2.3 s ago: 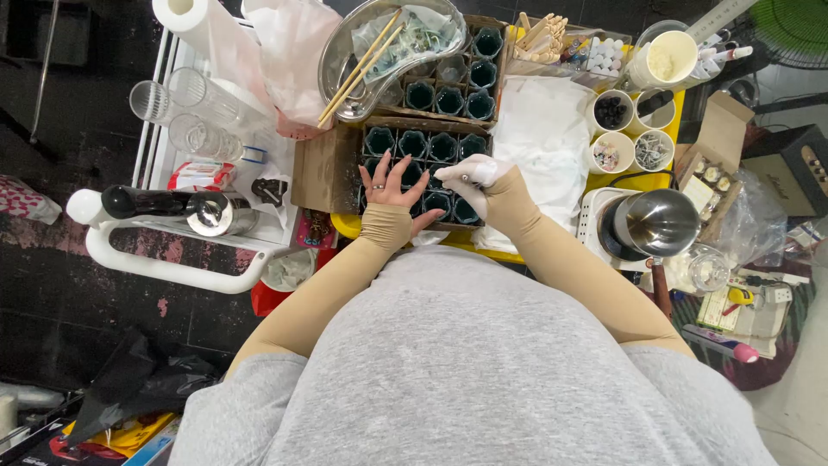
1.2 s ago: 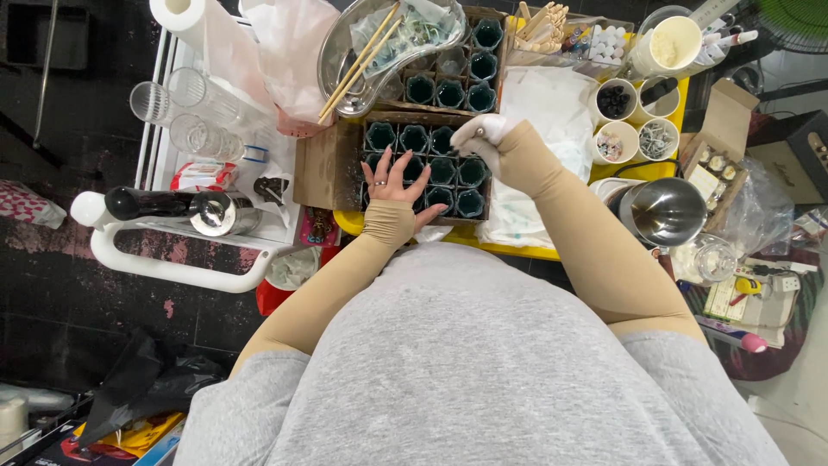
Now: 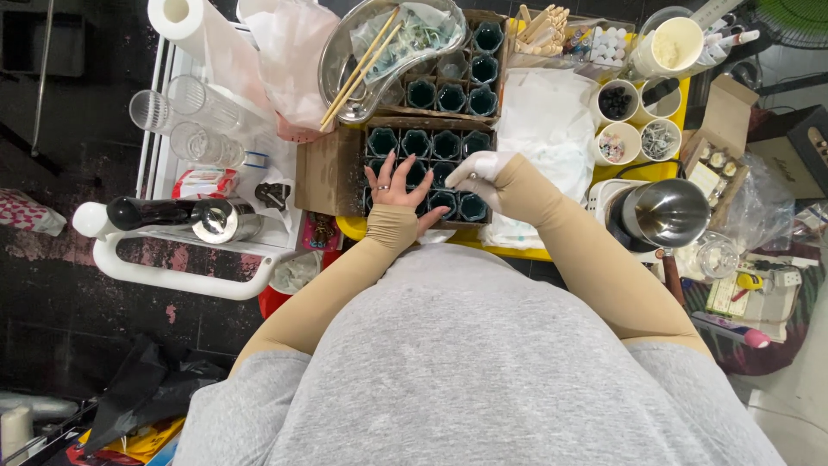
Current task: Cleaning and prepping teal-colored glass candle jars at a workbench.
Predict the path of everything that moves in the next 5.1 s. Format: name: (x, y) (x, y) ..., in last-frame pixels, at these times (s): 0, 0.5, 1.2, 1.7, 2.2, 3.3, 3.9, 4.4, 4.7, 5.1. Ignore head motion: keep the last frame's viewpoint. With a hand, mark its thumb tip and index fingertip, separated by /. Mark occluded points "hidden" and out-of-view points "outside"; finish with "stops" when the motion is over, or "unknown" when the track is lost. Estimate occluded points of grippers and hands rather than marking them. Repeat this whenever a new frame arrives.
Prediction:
thin metal scraping tool: (468, 177) (473, 163) (511, 138) (485, 117) (490, 108) (451, 127) (467, 148) (493, 138) (480, 131) (453, 112)
left hand: (445, 213)/(431, 178) (444, 213)/(430, 177) (445, 211)/(432, 176) (446, 211)/(432, 177) (445, 209)/(433, 175) (444, 209)/(434, 175) (445, 208)/(434, 175) (431, 193)/(407, 150) (425, 186)/(408, 145) (425, 186)/(405, 141)
right hand: (459, 187)/(453, 184) (462, 169)/(455, 166) (497, 146)/(489, 139) (471, 126)/(465, 122) (478, 118)/(470, 116) (444, 133)/(433, 130) (460, 154)/(449, 151) (480, 144)/(473, 140) (466, 138)/(457, 133) (441, 119)/(433, 118)

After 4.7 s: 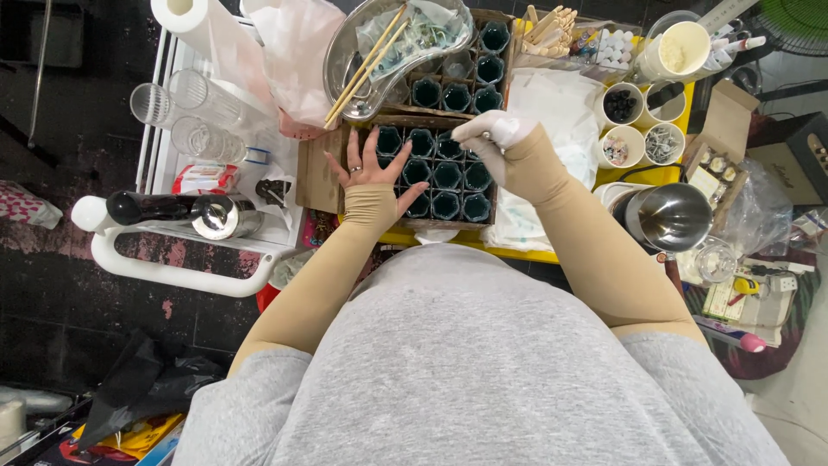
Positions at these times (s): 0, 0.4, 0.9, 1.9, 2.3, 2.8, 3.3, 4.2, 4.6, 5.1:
thin metal scraping tool: (483, 135) (455, 115) (462, 110) (463, 109) (459, 114) (465, 110) (456, 107) (461, 105) (459, 111) (454, 116)
right hand: (468, 141)/(460, 136) (443, 122)/(436, 121) (446, 117)/(441, 114) (450, 116)/(442, 116) (446, 123)/(439, 122) (451, 119)/(444, 118) (447, 115)/(437, 116) (446, 113)/(441, 110) (448, 120)/(439, 118) (444, 128)/(435, 123)

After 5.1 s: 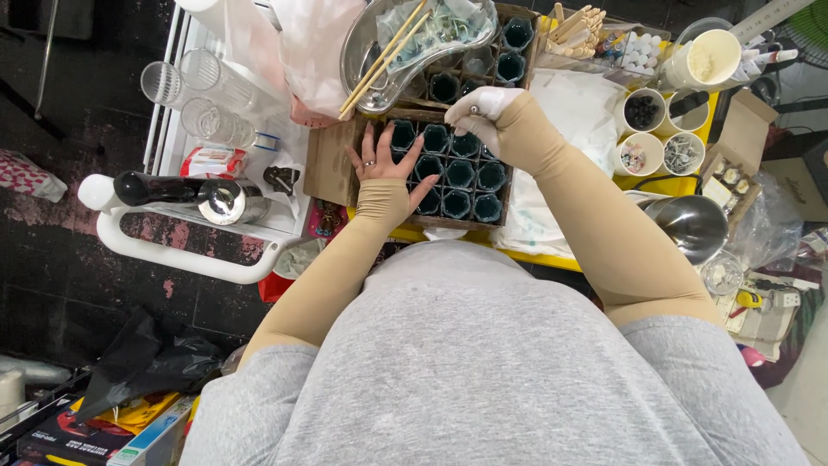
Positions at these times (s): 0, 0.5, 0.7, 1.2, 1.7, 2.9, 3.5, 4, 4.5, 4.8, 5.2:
thin metal scraping tool: (472, 111) (450, 90) (448, 90) (450, 100) (457, 103) (450, 136) (439, 130) (461, 116) (456, 124) (482, 112) (479, 155)
left hand: (435, 180)/(423, 139) (435, 180)/(423, 140) (436, 181)/(422, 139) (435, 181)/(422, 140) (435, 179)/(422, 139) (436, 179)/(422, 137) (437, 179)/(422, 139) (436, 180)/(423, 139) (436, 180)/(422, 138) (436, 180)/(421, 143) (430, 202)/(418, 165)
right hand: (461, 122)/(453, 117) (448, 97)/(436, 97) (442, 102)/(433, 99) (443, 111)/(434, 107) (450, 111)/(439, 108) (440, 141)/(432, 134) (429, 141)/(421, 131) (450, 121)/(439, 114) (447, 132)/(436, 128) (467, 118)/(459, 111) (465, 161)/(457, 157)

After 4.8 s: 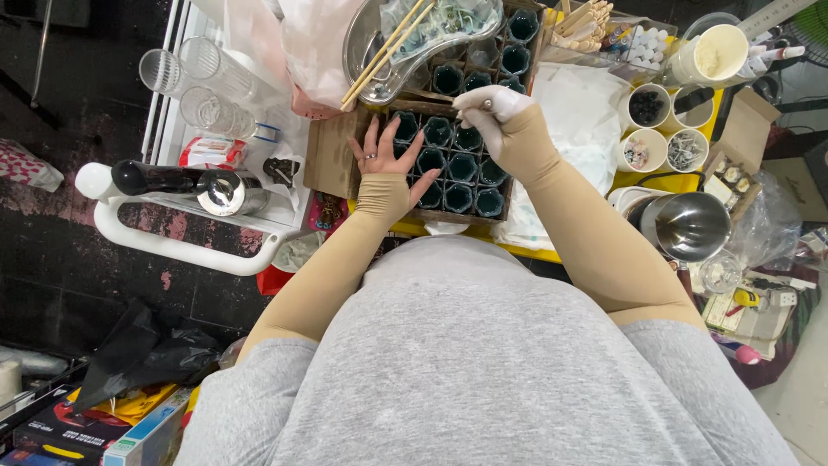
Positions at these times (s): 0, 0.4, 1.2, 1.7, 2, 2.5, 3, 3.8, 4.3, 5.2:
thin metal scraping tool: (484, 106) (480, 150) (466, 136) (471, 129) (472, 130) (479, 123) (477, 128) (467, 150) (450, 167) (430, 146)
left hand: (436, 174)/(421, 137) (430, 197)/(418, 159) stops
right hand: (469, 112)/(461, 104) (466, 156)/(458, 151) (458, 142)/(445, 139) (461, 135)/(451, 133) (462, 137)/(452, 136) (463, 130)/(461, 131) (461, 136)/(457, 135) (453, 156)/(449, 149) (440, 173)/(433, 165) (418, 151)/(410, 143)

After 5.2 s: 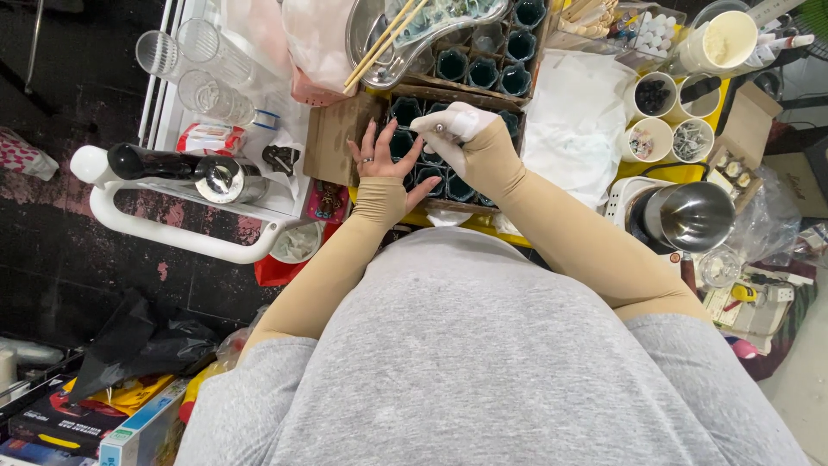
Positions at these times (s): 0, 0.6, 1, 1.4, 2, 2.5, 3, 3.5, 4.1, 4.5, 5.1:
thin metal scraping tool: (437, 128) (444, 125) (448, 116) (480, 119) (500, 176) (488, 170) (486, 178) (464, 186) (434, 200) (432, 197) (434, 180)
left hand: (437, 183)/(422, 143) (437, 183)/(418, 142) (437, 184)/(418, 141) (437, 183)/(420, 143) (433, 205)/(425, 165) (432, 203)/(426, 170) (432, 205)/(425, 172) (429, 209)/(421, 172) (419, 208)/(416, 174) (417, 209)/(413, 175) (412, 209)/(406, 174)
right hand: (425, 134)/(417, 125) (428, 132)/(422, 124) (432, 127)/(427, 117) (461, 125)/(457, 111) (482, 178)/(476, 170) (472, 172)/(469, 167) (472, 180)/(466, 176) (450, 188)/(444, 180) (424, 203)/(415, 196) (420, 199)/(414, 192) (419, 184)/(414, 174)

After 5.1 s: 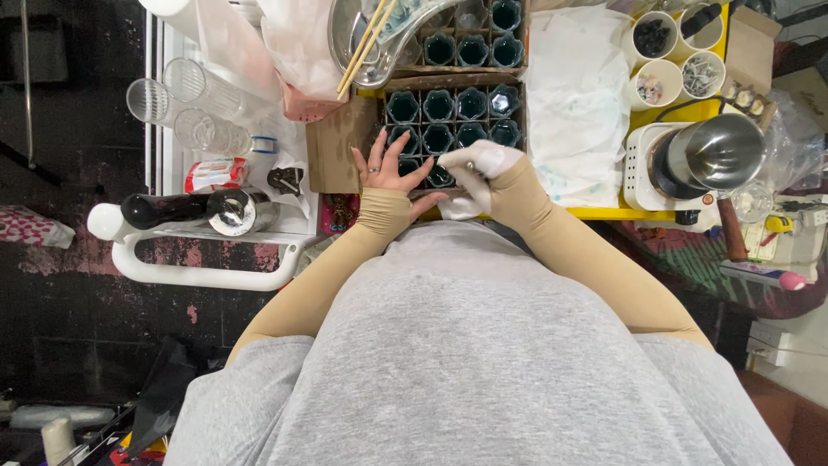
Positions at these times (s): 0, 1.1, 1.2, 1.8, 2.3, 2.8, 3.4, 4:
thin metal scraping tool: (466, 166) (473, 166) (472, 171) (477, 163) (475, 170) (509, 158) (450, 167) (452, 159)
left hand: (443, 200)/(432, 166) (442, 203)/(434, 168) (442, 204)/(433, 170) (442, 203)/(433, 167) (442, 204)/(434, 167) (420, 198)/(405, 156) stops
right hand: (451, 173)/(445, 164) (464, 169)/(457, 166) (462, 178)/(458, 175) (466, 168)/(458, 162) (463, 176)/(456, 172) (490, 162)/(485, 156) (437, 174)/(428, 169) (442, 164)/(432, 160)

